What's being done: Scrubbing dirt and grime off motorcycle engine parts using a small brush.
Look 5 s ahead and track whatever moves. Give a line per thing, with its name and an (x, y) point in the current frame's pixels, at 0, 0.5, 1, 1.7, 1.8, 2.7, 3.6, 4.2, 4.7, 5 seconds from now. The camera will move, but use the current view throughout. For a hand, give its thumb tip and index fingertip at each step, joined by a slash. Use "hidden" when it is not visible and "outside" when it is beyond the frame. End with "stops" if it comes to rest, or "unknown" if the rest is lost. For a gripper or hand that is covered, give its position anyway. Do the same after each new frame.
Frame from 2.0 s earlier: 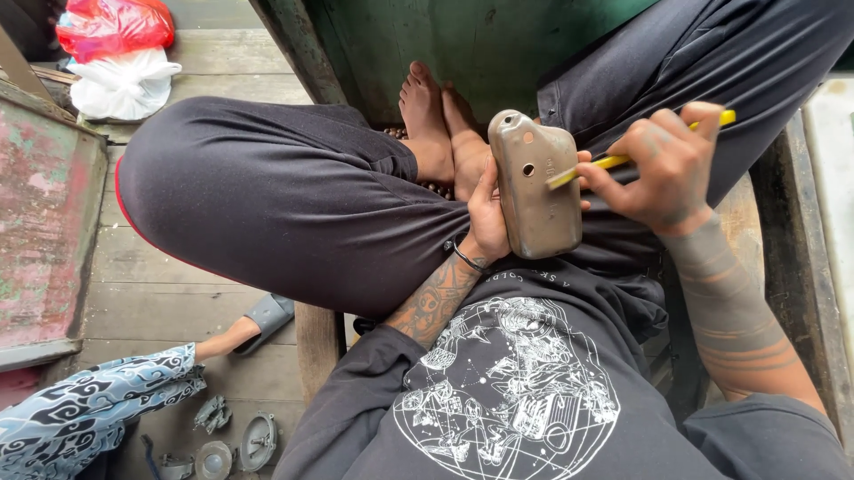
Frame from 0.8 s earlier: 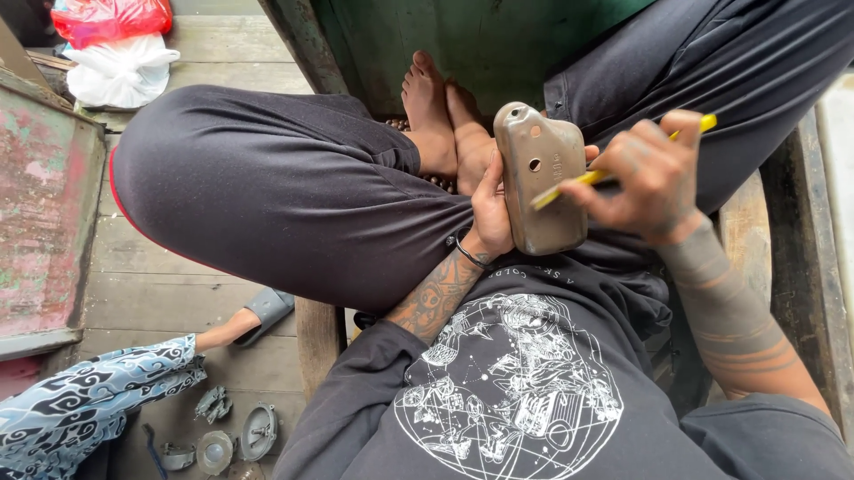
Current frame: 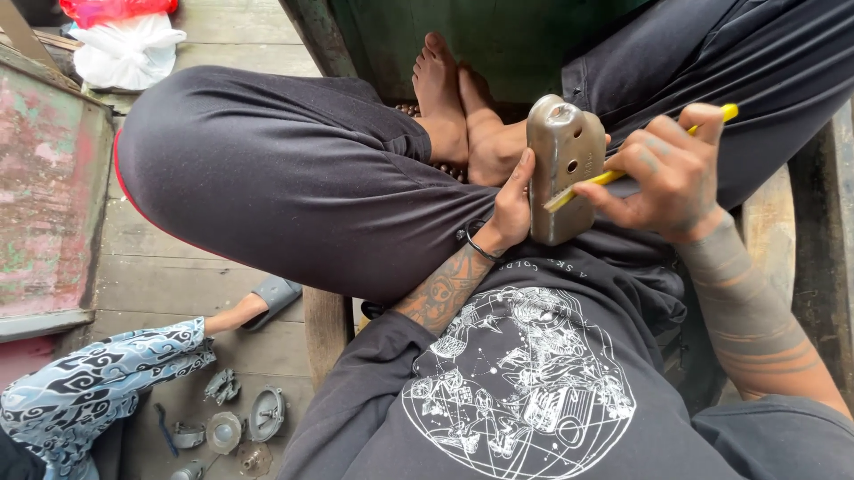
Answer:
bronze metal engine cover: (563, 171) (561, 168) (557, 164) (560, 164) (559, 166) (700, 139) (651, 137) (612, 137) (595, 141) (589, 149)
small yellow brush: (638, 160) (654, 145) (666, 134) (638, 160) (661, 138) hidden (683, 161) (712, 142) (687, 150) (666, 156)
left hand: (530, 149)/(585, 143) (524, 147)/(592, 135) (513, 138)/(587, 121) (519, 142)/(586, 131) (525, 145)/(587, 133) (718, 229)/(710, 88) (620, 150)/(656, 78) (574, 118)/(623, 102) (547, 98)/(634, 106) (538, 111)/(617, 118)
right hand: (574, 184)/(624, 167) (585, 172)/(634, 159) (591, 153)/(647, 153) (569, 184)/(619, 169) (591, 163)/(641, 152) (773, 130)/(746, 107) (690, 168)/(673, 159) (666, 151)/(690, 152) (625, 164)/(657, 157) (601, 173)/(637, 164)

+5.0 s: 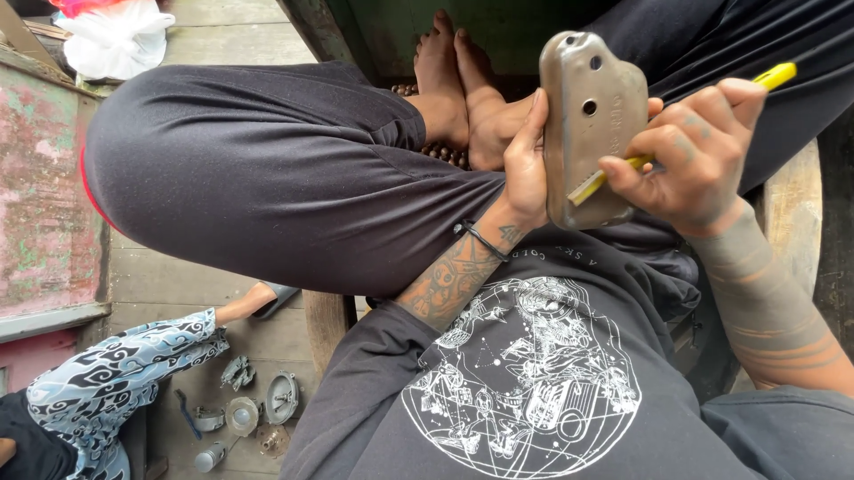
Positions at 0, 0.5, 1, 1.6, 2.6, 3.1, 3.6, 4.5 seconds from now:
bronze metal engine cover: (594, 131) (574, 151) (569, 147) (579, 152) stops
small yellow brush: (678, 137) (642, 135) (680, 115) (653, 142) (694, 107) (695, 111) (668, 131) (658, 138)
left hand: (538, 92)/(624, 97) (526, 117)/(584, 124) (520, 114)/(602, 112) (530, 121)/(588, 121) (529, 118)/(603, 123) (531, 118)/(606, 126) (535, 117)/(597, 127) (534, 119)/(584, 128)
right hand: (607, 158)/(646, 146) (572, 160)/(616, 151) (598, 134)/(639, 135) (580, 159)/(623, 154) (608, 121)/(651, 130) (610, 125)/(654, 135) (588, 149)/(629, 145) (582, 153)/(619, 149)

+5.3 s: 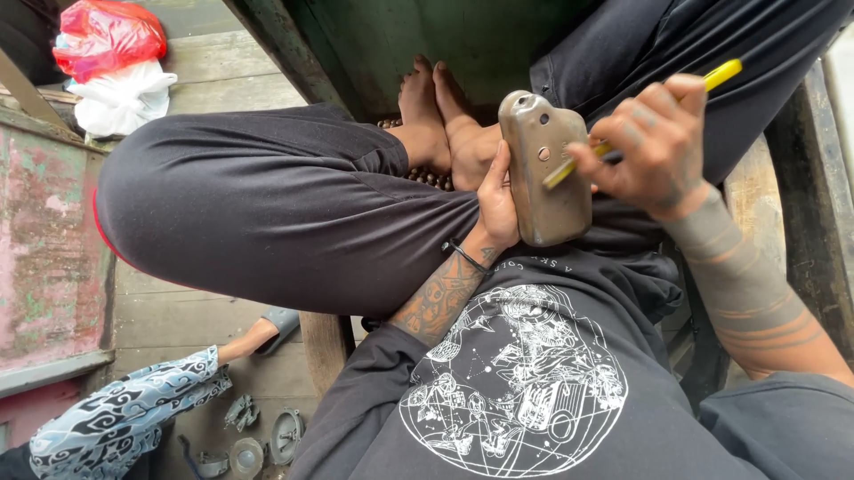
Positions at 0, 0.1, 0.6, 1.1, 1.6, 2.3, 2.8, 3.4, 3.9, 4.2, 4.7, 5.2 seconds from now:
small yellow brush: (640, 127) (607, 155) (604, 158) (601, 153) (627, 130) (608, 148) (622, 133) (637, 126) (611, 147) (645, 119) (625, 137) (599, 157)
right hand: (564, 146)/(601, 143) (543, 177)/(576, 167) (539, 181)/(573, 168) (539, 173)/(569, 164) (567, 149)/(596, 143) (554, 161)/(583, 154) (561, 148)/(595, 148) (573, 134)/(606, 141) (554, 158)/(583, 157) (581, 124)/(611, 137) (563, 146)/(591, 153) (541, 170)/(573, 169)

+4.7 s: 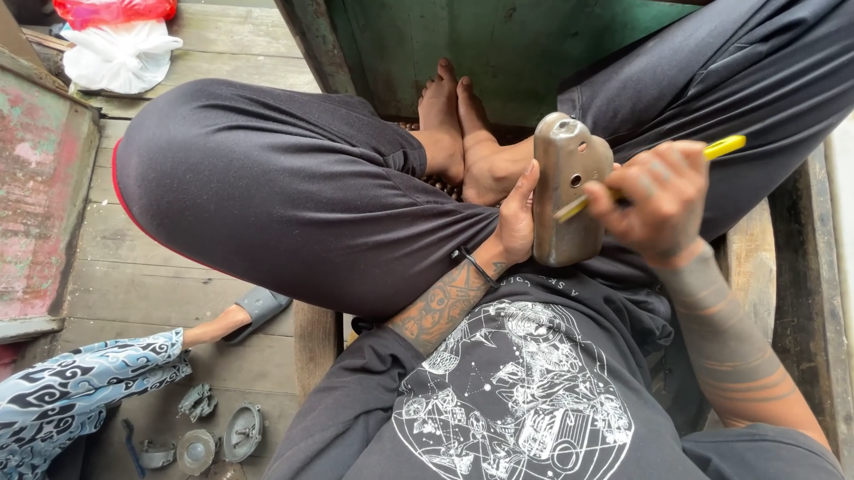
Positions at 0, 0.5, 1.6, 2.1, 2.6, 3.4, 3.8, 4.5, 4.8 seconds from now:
small yellow brush: (649, 180) (622, 195) (668, 166) (641, 182) (618, 197) (619, 194) (617, 192) (655, 167) (663, 159)
right hand: (588, 179)/(611, 190) (564, 199)/(593, 203) (604, 161)/(629, 176) (580, 184)/(606, 193) (561, 201)/(589, 207) (567, 195)/(593, 203) (566, 192)/(591, 201) (599, 162)/(621, 178) (599, 158)/(623, 173)

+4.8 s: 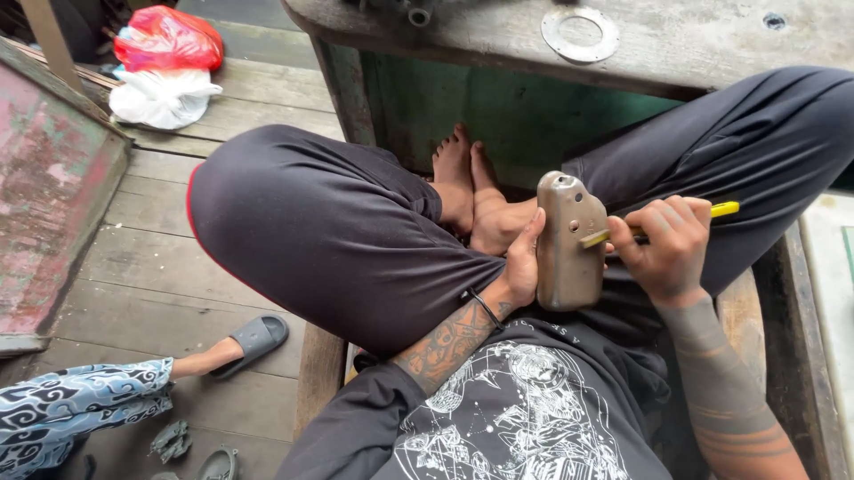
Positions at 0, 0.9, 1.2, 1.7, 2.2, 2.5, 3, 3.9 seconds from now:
small yellow brush: (659, 225) (640, 245) (674, 226) (659, 239) (633, 249) (666, 230) (650, 241) (635, 249)
left hand: (548, 212)/(594, 218) (537, 220)/(594, 238) (537, 220)/(599, 231) (543, 225)/(587, 235) stops
right hand: (603, 220)/(624, 235) (586, 245)/(610, 252) (612, 222)/(636, 237) (598, 237)/(623, 247) (578, 249)/(604, 256) (607, 227)/(631, 241) (591, 243)/(615, 249) (578, 254)/(604, 256)

